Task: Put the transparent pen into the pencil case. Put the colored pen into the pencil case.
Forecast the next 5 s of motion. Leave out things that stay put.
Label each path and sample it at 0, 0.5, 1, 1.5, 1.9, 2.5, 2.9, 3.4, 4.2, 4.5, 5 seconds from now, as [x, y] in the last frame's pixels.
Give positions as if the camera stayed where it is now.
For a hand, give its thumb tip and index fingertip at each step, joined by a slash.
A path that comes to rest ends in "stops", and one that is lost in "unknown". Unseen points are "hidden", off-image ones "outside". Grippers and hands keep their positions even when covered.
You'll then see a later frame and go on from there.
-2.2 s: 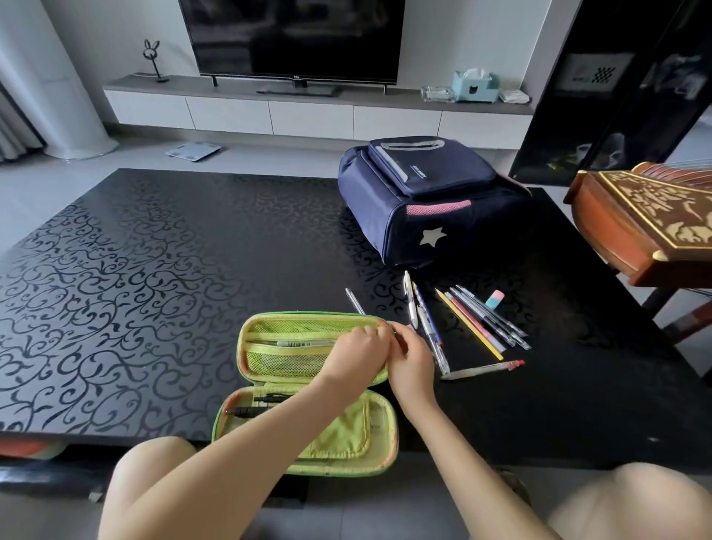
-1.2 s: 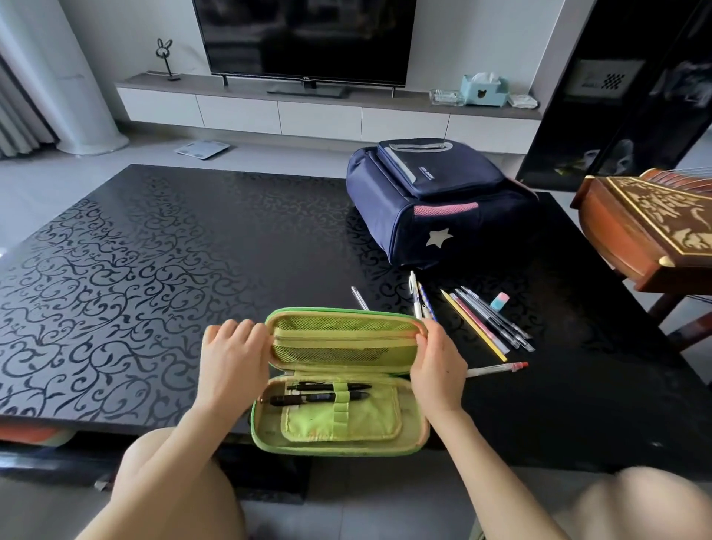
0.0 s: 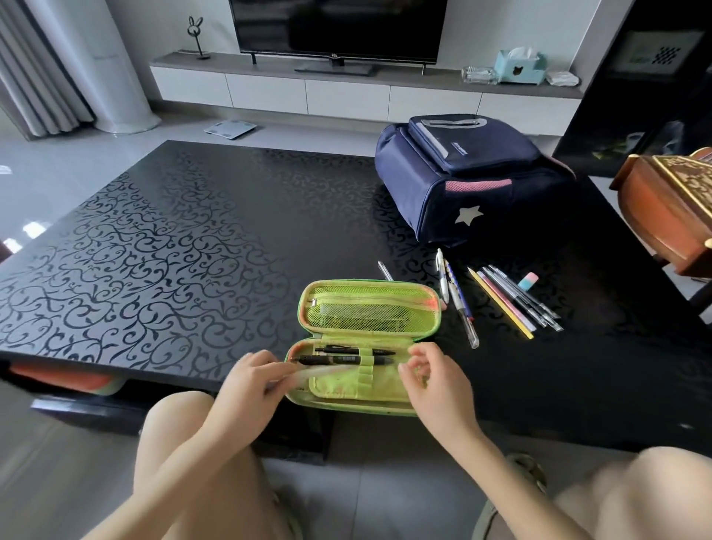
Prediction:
green pencil case: [365, 345] [367, 346] [373, 345] [377, 342] [378, 342] [382, 341] stops
translucent pen with red end: [309, 373] [337, 366] [341, 366] [348, 360] [352, 357] [361, 365] stops
yellow pencil: [500, 302] [500, 302] [500, 302] [500, 302] [500, 302] [496, 297] [495, 300] [426, 295] [385, 309] [326, 366] [373, 369]
left hand: [295, 379]/[300, 370] [305, 368]/[317, 373] [330, 374]/[330, 367] [333, 359]/[337, 365] [335, 358]/[338, 359] [316, 335]/[330, 322] [272, 325]/[288, 315] [320, 354]/[324, 350] [379, 326]/[385, 319] [314, 365]/[320, 362] [357, 383]/[362, 384]
right hand: [400, 366]/[407, 355] [394, 376]/[397, 366] [388, 377]/[387, 364] [377, 369]/[371, 358] [387, 360]/[376, 344] [509, 320]/[521, 312] [520, 320]/[526, 311] [443, 337]/[444, 338] [368, 357]/[364, 366] [440, 361]/[439, 354] [446, 354]/[443, 351]

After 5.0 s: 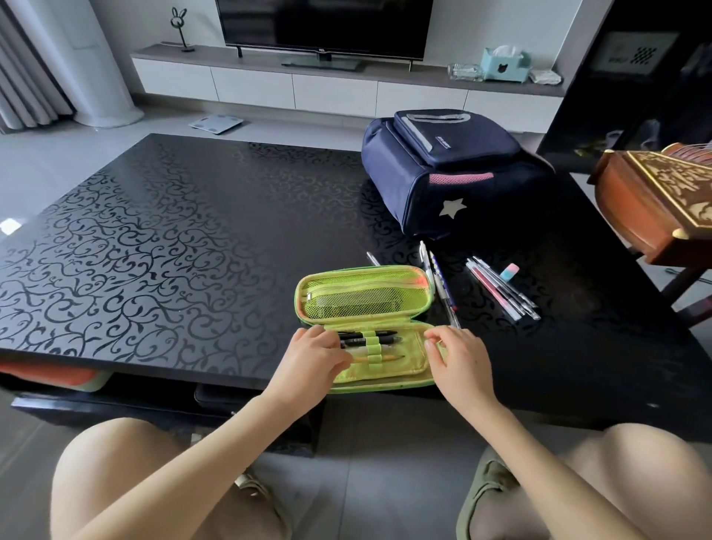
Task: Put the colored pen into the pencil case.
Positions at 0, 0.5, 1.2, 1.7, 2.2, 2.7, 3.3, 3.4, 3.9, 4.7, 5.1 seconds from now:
blue pencil with white dots: [442, 279] [441, 278] [367, 291] [303, 369] [349, 370] [338, 369] [347, 368] [348, 370] stops
transparent pen with white grip: [448, 306] [448, 306] [448, 306] [448, 306] [448, 306] [448, 306] [448, 306] [448, 306] [450, 297] [349, 380] [355, 382]
left hand: [343, 371]/[347, 372] [338, 337]/[338, 332] [366, 307]/[372, 294] [290, 376]/[297, 367] [344, 381]/[348, 378] [296, 356]/[302, 351] [318, 375]/[319, 369] [322, 376]/[321, 370] [325, 333]/[330, 334] [310, 299]/[324, 297] [346, 266]/[353, 264]
right hand: [429, 341]/[427, 339] [448, 289]/[456, 295] [378, 339]/[377, 338] [411, 354]/[411, 350] [415, 357]/[412, 353] [400, 362]/[402, 359] [407, 356]/[407, 357] [406, 356]/[404, 355] [453, 310]/[464, 309] [374, 393]/[378, 374] [423, 260]/[436, 273]

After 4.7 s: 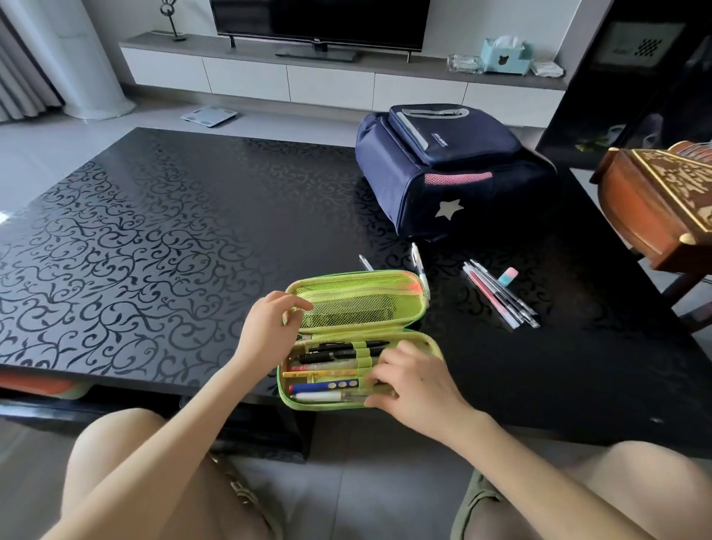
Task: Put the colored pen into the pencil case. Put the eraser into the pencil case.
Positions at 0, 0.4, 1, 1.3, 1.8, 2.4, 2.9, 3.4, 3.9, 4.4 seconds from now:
white pen: [419, 271] [418, 263] [482, 279] [477, 284] [399, 303] [328, 359] hidden hidden hidden hidden
clear pen with black grip: [365, 263] [365, 263] [366, 270] [343, 249] [353, 358] hidden hidden [351, 359] [351, 359] hidden
pink pen: [491, 297] [491, 297] [487, 284] [481, 286] [416, 316] [328, 371] [338, 368] stops
bunch of black and clear pens: [504, 294] [504, 294] [504, 294] [504, 294] [504, 294] [504, 294] [504, 294] [498, 288] [450, 304] [345, 363]
left hand: [298, 309]/[312, 306] [336, 272]/[344, 270] [366, 260]/[373, 263] [321, 232]/[335, 230] [313, 362]/[315, 367] [306, 389]/[293, 382] [331, 357]/[326, 348] [334, 349]/[332, 344] [312, 340]/[316, 336] [333, 377]/[326, 340]
right hand: [363, 410]/[368, 389] [418, 265]/[431, 279] [496, 295]/[508, 295] [494, 302]/[497, 296] [425, 325]/[425, 323] [349, 350]/[349, 352] [358, 339]/[345, 336] [499, 310]/[515, 317] [462, 317]/[473, 328] [363, 380]/[369, 367]

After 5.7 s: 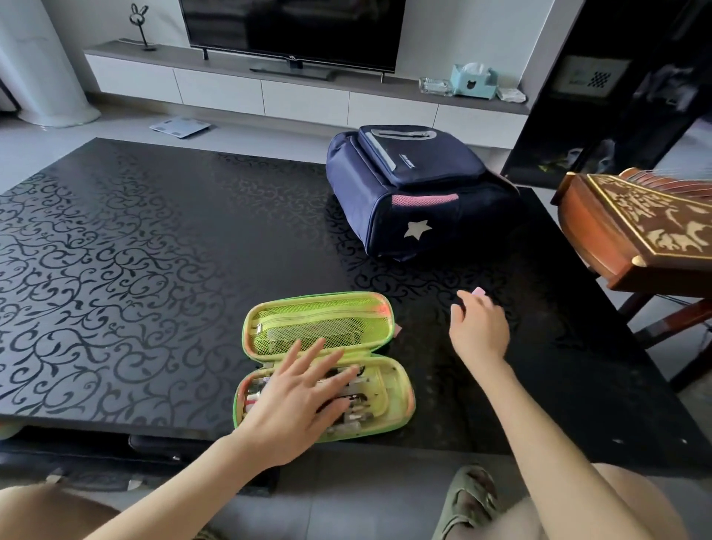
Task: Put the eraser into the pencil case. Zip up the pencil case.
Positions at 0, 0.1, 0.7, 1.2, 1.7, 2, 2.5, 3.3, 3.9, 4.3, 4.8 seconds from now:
green pencil case: [323, 363] [322, 362] [323, 363] [320, 366] [317, 369] [325, 365] [325, 347] [323, 369] stops
bunch of black and clear pens: [348, 397] [274, 388] [273, 392] [343, 396] [337, 398] [312, 388] [312, 388] hidden hidden hidden hidden
pink and blue eraser: [477, 294] [472, 300] [435, 335] [397, 372] [380, 373] [381, 367] [381, 367] hidden hidden hidden hidden
pink and blue eraser: [397, 330] [397, 330] [398, 332] [419, 386] [396, 383] [388, 390] [388, 390] hidden hidden hidden hidden
left hand: [347, 394]/[357, 365] [365, 400]/[373, 368] [360, 390]/[363, 351] [331, 378]/[331, 353] [330, 383]/[331, 346] [259, 321]/[257, 306] [259, 298]/[273, 283] [271, 411]/[281, 378] [276, 310]/[293, 321] [262, 328]/[254, 351] [207, 385]/[207, 398]
right hand: [458, 303]/[462, 292] [465, 305]/[475, 287] [390, 339]/[398, 338] [406, 383]/[410, 385] [384, 393]/[375, 352] [396, 352]/[393, 335] [388, 299]/[383, 298] [370, 407]/[393, 385] [296, 415]/[301, 342] stops

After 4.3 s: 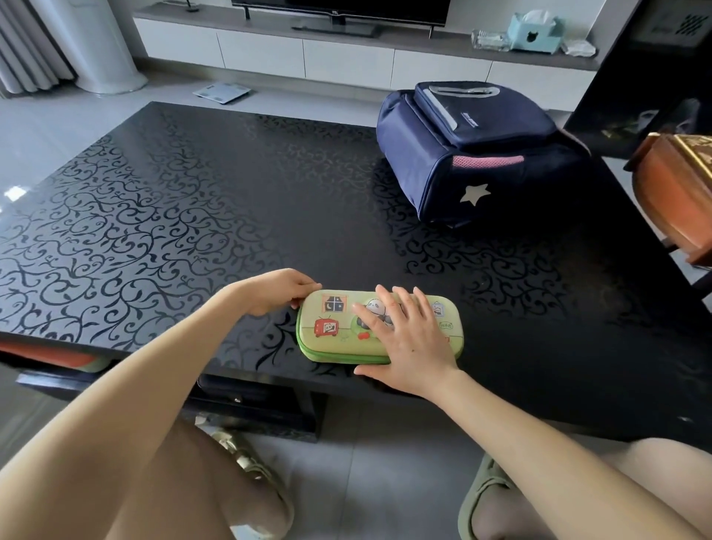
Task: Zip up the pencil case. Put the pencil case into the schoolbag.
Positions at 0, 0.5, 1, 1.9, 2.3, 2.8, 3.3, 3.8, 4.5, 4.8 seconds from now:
green pencil case: [379, 326] [379, 327] [383, 331] [387, 328] [406, 347] [417, 356] [540, 321] [611, 286] [620, 287] [620, 287]
navy and pink schoolbag: [479, 151] [479, 151] [479, 151] [479, 151] [479, 151] [479, 151] [479, 151] [484, 151] [369, 204] [370, 205]
left hand: [320, 287]/[312, 308] [274, 334]/[273, 346] [336, 366]/[348, 385] [332, 375]/[376, 282] [332, 366]/[392, 295] [345, 336]/[414, 298] [432, 251]/[458, 220] [489, 192]/[515, 134] [313, 160]/[305, 155] [373, 218]/[354, 178]
right hand: [356, 366]/[361, 302] [356, 364]/[362, 301] [359, 370]/[363, 303] [340, 370]/[351, 390] [496, 388]/[506, 409] [439, 324]/[433, 289] [534, 335]/[548, 285] [581, 289]/[642, 264] [558, 270]/[576, 255] [477, 213]/[494, 186]

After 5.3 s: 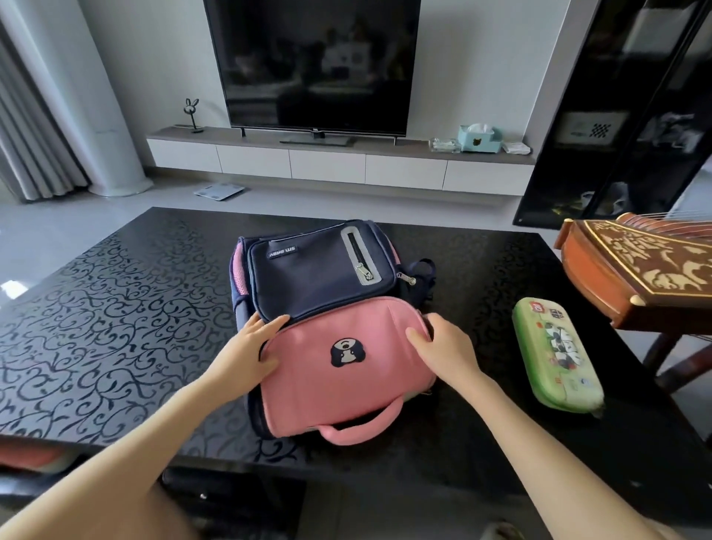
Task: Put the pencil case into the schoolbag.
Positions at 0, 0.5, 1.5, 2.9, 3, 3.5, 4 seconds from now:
green pencil case: [557, 354] [557, 354] [557, 354] [557, 354] [552, 346] [480, 352] [353, 346]
navy and pink schoolbag: [332, 325] [332, 340] [356, 332] [352, 323] [351, 321] [352, 322] [360, 313]
left hand: [271, 357]/[287, 309] [276, 361]/[234, 326] [264, 353]/[275, 335] [284, 326]/[256, 311] [283, 333]/[253, 309] [265, 334]/[250, 294] [283, 299]/[272, 256]
right hand: [409, 327]/[416, 326] [422, 344]/[425, 352] [317, 509]/[304, 496] [506, 374]/[565, 346] [511, 379]/[571, 351] [486, 387]/[503, 349] [343, 365]/[367, 328]

